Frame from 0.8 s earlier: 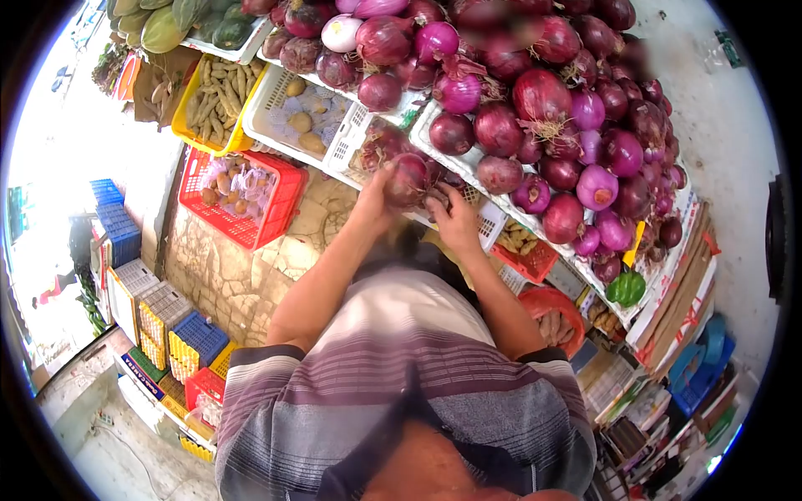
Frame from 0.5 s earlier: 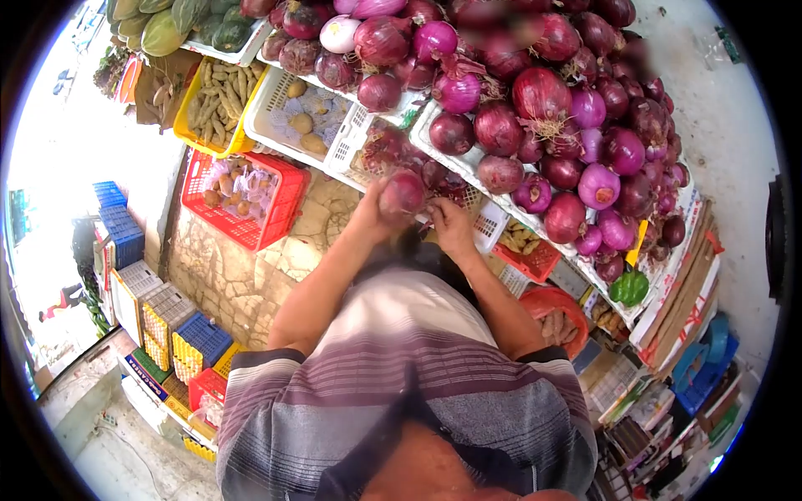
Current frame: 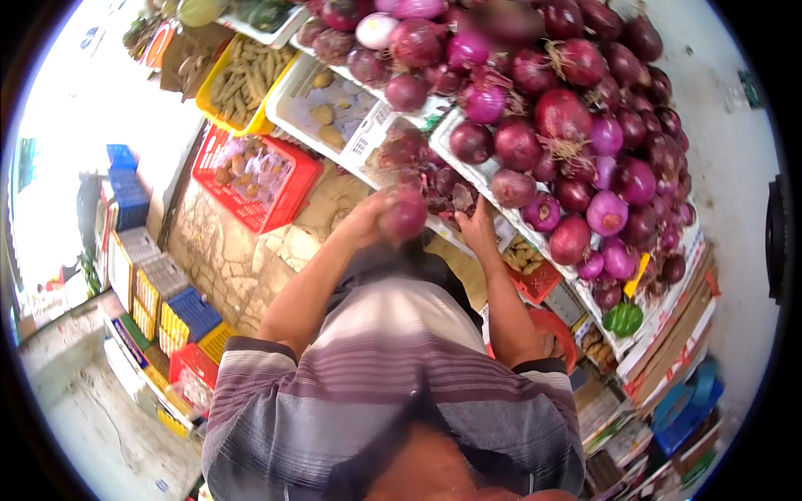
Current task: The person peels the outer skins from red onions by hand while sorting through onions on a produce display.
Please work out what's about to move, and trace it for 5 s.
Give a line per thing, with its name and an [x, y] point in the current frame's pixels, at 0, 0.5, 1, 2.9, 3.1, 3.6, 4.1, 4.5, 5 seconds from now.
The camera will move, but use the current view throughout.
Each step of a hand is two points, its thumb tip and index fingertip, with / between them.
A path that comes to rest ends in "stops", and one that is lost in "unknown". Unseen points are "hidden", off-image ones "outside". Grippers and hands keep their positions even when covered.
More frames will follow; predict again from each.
red onion: [402, 214] [408, 208] [353, 210] [291, 329] [271, 342] [258, 369] [256, 409] [262, 407] [264, 407]
left hand: [392, 198]/[410, 186] [410, 219]/[400, 182] [349, 222]/[330, 189] [260, 472]/[260, 471] [267, 404]/[267, 394] [256, 353]/[253, 349] [247, 415]/[245, 402] [253, 412]/[251, 401] [256, 407]/[255, 398]
right hand: [463, 208]/[478, 189] [424, 207]/[423, 186] [371, 203]/[369, 186] [274, 327]/[286, 329] [254, 338]/[259, 335] [246, 383]/[243, 378] [246, 399]/[240, 400] [251, 399]/[245, 398] [253, 405]/[250, 399]

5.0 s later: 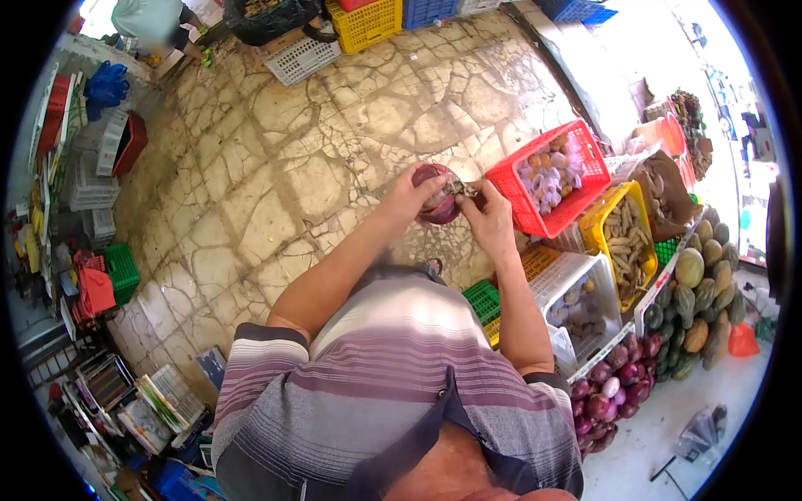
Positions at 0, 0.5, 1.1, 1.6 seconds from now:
left hand: [439, 179]/[440, 171] [448, 190]/[438, 176] [438, 195]/[431, 180] [439, 203]/[433, 185]
right hand: [461, 198]/[466, 191] [467, 208]/[472, 203] [480, 206]/[477, 201] [473, 207]/[468, 195]

